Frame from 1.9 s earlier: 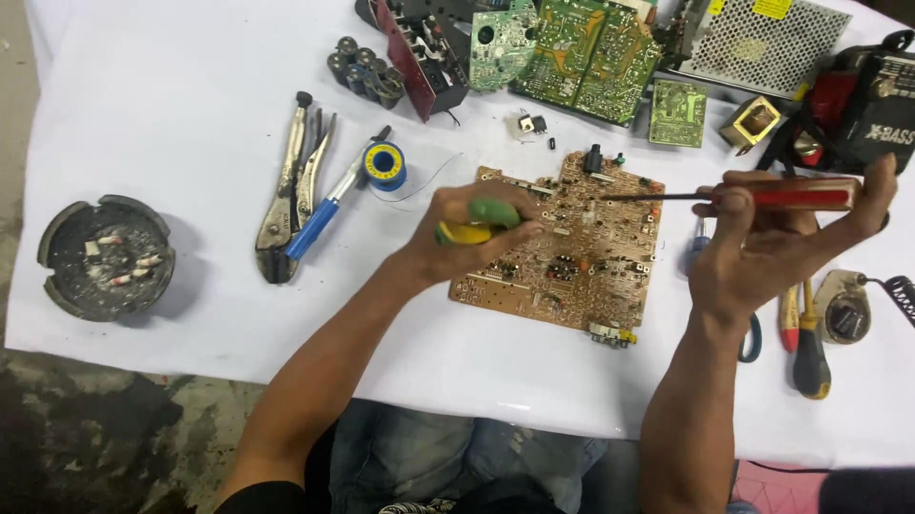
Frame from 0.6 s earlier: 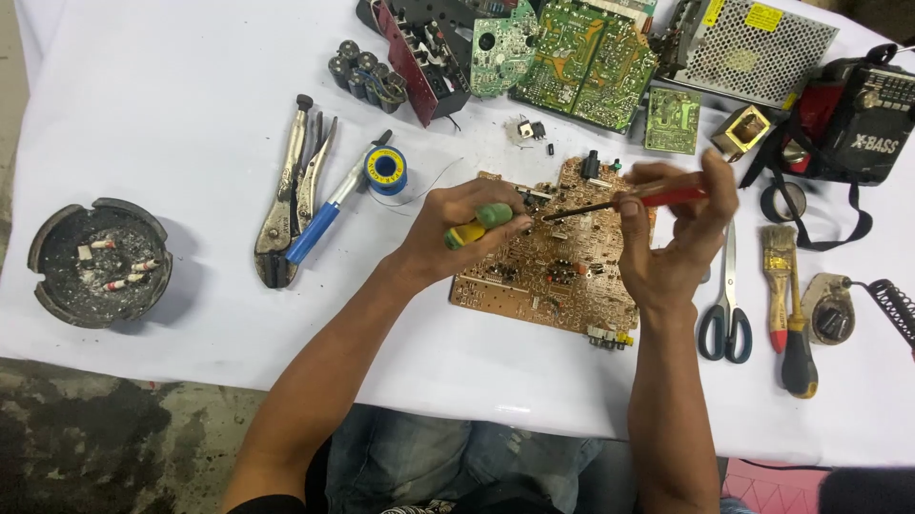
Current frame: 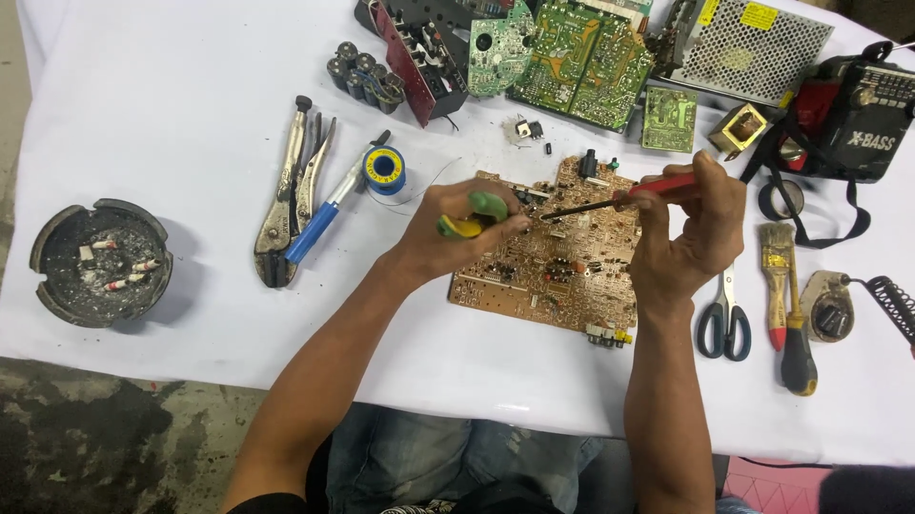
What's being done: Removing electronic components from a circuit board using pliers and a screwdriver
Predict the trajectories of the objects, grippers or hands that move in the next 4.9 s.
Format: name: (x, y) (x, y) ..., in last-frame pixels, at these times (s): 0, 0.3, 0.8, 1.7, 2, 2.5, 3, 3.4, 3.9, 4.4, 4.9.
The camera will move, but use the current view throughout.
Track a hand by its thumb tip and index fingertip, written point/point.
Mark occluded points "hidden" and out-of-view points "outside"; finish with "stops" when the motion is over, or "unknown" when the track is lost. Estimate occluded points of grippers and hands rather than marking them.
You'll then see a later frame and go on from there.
green and yellow pliers: (478, 216) (479, 221) (477, 216) (467, 213) (454, 223) (454, 230) (463, 239) (459, 240) (433, 208) (443, 236) (443, 250)
left hand: (528, 222)/(524, 209) (524, 220)/(519, 208) (523, 231)/(515, 220) (517, 205)/(512, 199) (504, 200)/(499, 197) (506, 209)/(498, 201) (514, 222)/(502, 210) (510, 223)/(499, 214) (488, 200)/(486, 192) (499, 218)/(493, 215) (492, 229)/(485, 236)
right hand: (644, 192)/(706, 155) (647, 190)/(708, 146) (649, 182)/(696, 161) (648, 176)/(703, 142) (642, 178)/(704, 142) (661, 185)/(728, 154) (657, 189)/(720, 158) (647, 194)/(709, 166) (644, 188)/(712, 160) (661, 186)/(721, 157) (645, 189)/(713, 158)

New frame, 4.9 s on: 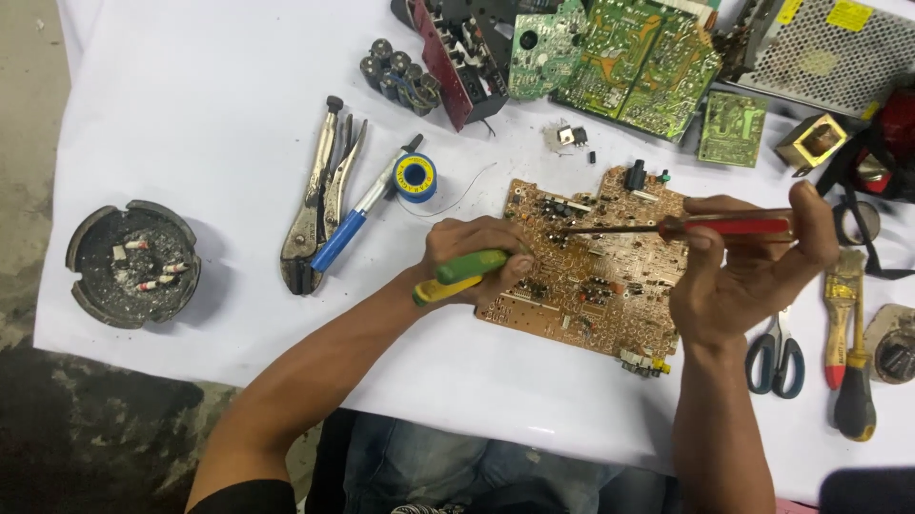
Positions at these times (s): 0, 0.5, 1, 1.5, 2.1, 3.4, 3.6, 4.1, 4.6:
red-handled screwdriver: (683, 228) (614, 163) (610, 167) (595, 169) (597, 161) (592, 165) (591, 164) (594, 166) (588, 175)
green and yellow pliers: (470, 273) (467, 282) (469, 281) (479, 284) (479, 279) (486, 285) (476, 268) (481, 284) (483, 283)
left hand: (525, 254)/(517, 258) (522, 258)/(514, 258) (524, 257)/(517, 261) (534, 260)/(527, 261) (538, 262)/(528, 263) (542, 261)/(535, 254) (536, 250)/(533, 253) (545, 269)/(533, 264) (545, 267)/(532, 263)
right hand: (706, 222)/(794, 196) (622, 151)/(693, 110) (610, 163)/(696, 112) (601, 164)/(638, 123) (635, 146)/(664, 100) (610, 155)/(642, 117) (612, 157)/(653, 102) (623, 160)/(669, 94) (580, 169)/(639, 120)

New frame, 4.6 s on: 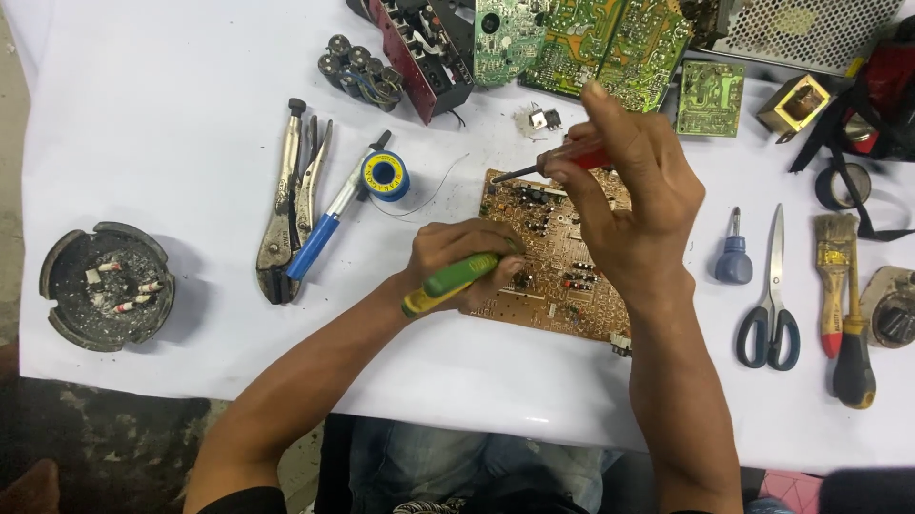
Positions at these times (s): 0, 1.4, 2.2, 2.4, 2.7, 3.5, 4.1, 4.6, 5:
red-handled screwdriver: (553, 161) (556, 151) (552, 165) (555, 162) (548, 158) (550, 157) (773, 205) (575, 273) (582, 278)
green and yellow pliers: (460, 280) (474, 278) (492, 297) (490, 292) (492, 295) (496, 307) (440, 243) (448, 225) (471, 239)
left hand: (521, 259)/(509, 256) (537, 264)/(529, 255) (545, 286)/(535, 265) (546, 278)/(532, 260) (546, 281)/(536, 262) (549, 301)/(536, 274) (498, 223)/(495, 207) (501, 206)/(497, 198) (528, 229)/(517, 217)
right hand: (548, 156)/(597, 100) (569, 144)/(612, 76) (557, 171)/(592, 98) (550, 163)/(601, 92) (563, 152)/(581, 101) (546, 154)/(581, 110) (823, 211)/(813, 171) (599, 280)/(662, 254) (612, 290)/(689, 268)

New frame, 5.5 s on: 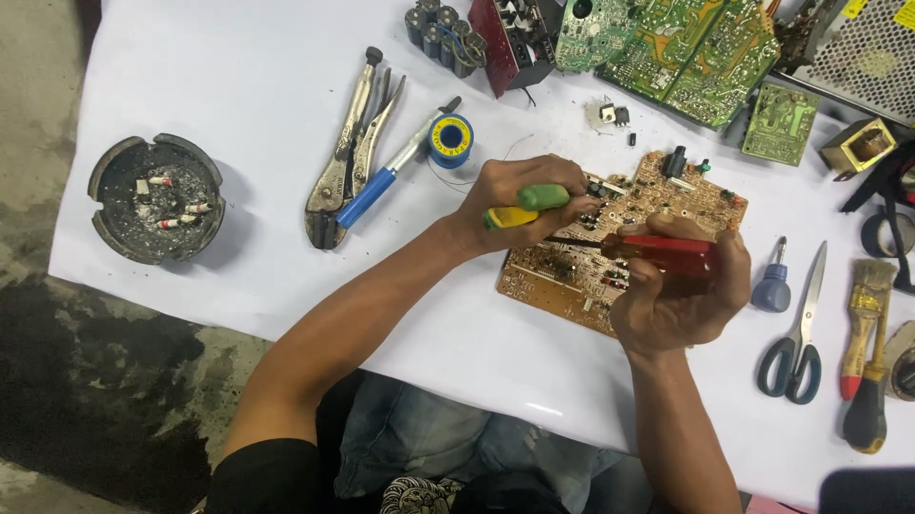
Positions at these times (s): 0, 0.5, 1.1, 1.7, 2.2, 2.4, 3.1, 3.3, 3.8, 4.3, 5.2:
red-handled screwdriver: (632, 248) (607, 232) (617, 233) (613, 240) (611, 234) (615, 237) (612, 240) (612, 243) (614, 243) (617, 242) (621, 236)
green and yellow pliers: (529, 206) (527, 193) (536, 204) (527, 191) (528, 202) (533, 187) (527, 199) (531, 209) (532, 212) (528, 219) (526, 210)
right hand: (649, 266)/(727, 244) (613, 240)/(663, 199) (625, 238)/(682, 209) (632, 252)/(684, 219) (637, 257)/(667, 217) (658, 253)/(678, 220) (646, 250)/(668, 236) (637, 266)/(668, 233) (639, 255)/(661, 237) (613, 266)/(666, 223) (616, 246)/(688, 213)

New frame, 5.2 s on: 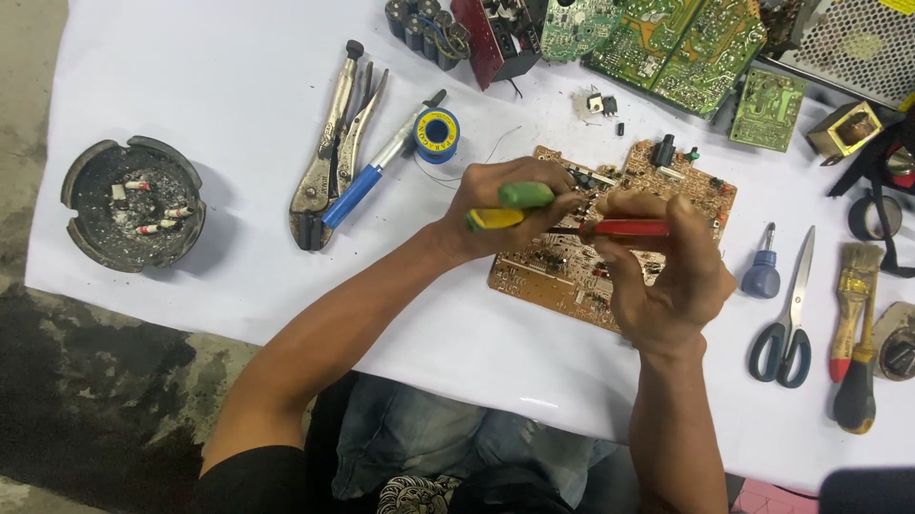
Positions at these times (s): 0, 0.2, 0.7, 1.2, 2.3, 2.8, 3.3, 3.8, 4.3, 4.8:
red-handled screwdriver: (612, 230) (615, 237) (621, 237) (638, 269) (825, 340) stops
green and yellow pliers: (515, 206) (523, 220) (517, 213) (506, 210) (634, 355) (645, 353) (768, 290) (698, 255) (780, 237) (796, 235)
large brown circuit board: (600, 246) (600, 246) (600, 246) (600, 246) (600, 246) (600, 246) (600, 246) (601, 248) (641, 202) (663, 204)
left hand: (577, 204)/(568, 195) (578, 219)/(572, 204) (578, 207)/(571, 201) (569, 206)/(571, 195) (679, 364)/(677, 354) (680, 351)/(676, 341) (600, 251)/(590, 160) (582, 248)/(576, 176) (622, 206)/(639, 111) (635, 154)/(561, 60)
right hand: (607, 240)/(679, 205) (616, 250)/(681, 199) (589, 247)/(688, 193) (645, 289)/(712, 250) (671, 427)/(664, 356) (646, 388)/(658, 341) (736, 315)/(728, 301) (685, 305)/(692, 280) (741, 268)/(747, 251) (746, 257)/(763, 254)

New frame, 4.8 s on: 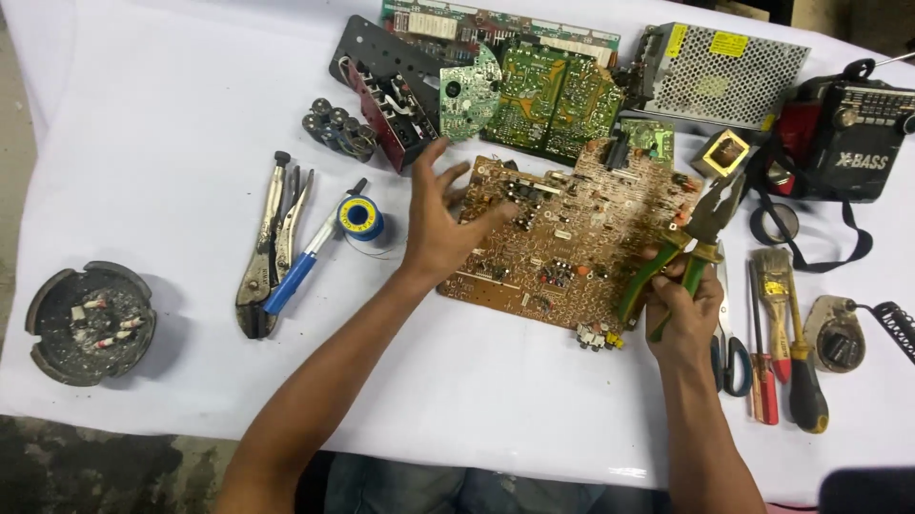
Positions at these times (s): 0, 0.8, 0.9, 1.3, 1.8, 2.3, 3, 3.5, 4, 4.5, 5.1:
green and yellow pliers: (691, 251) (675, 280) (674, 269) (637, 272) (611, 270) (605, 267) (630, 278) (599, 279) (567, 282) (559, 286) (555, 288)
large brown circuit board: (563, 244) (560, 237) (560, 235) (550, 235) stops
left hand: (516, 209)/(446, 142) (510, 224)/(508, 203) (509, 223)/(507, 197) (497, 219)/(499, 205) (496, 214)/(500, 205) (498, 218)/(499, 208) (504, 222)/(498, 221) (504, 222)/(502, 209) (501, 223)/(489, 229) stops
right hand: (656, 277)/(670, 272) (661, 322)/(664, 303) (690, 325)/(655, 279) (629, 321)/(619, 301) (625, 319)/(624, 305) (621, 309)/(622, 295) (624, 325)/(619, 287) (600, 338)/(600, 286) (574, 342)/(580, 303) (563, 336)/(577, 321) (548, 338)/(565, 326)

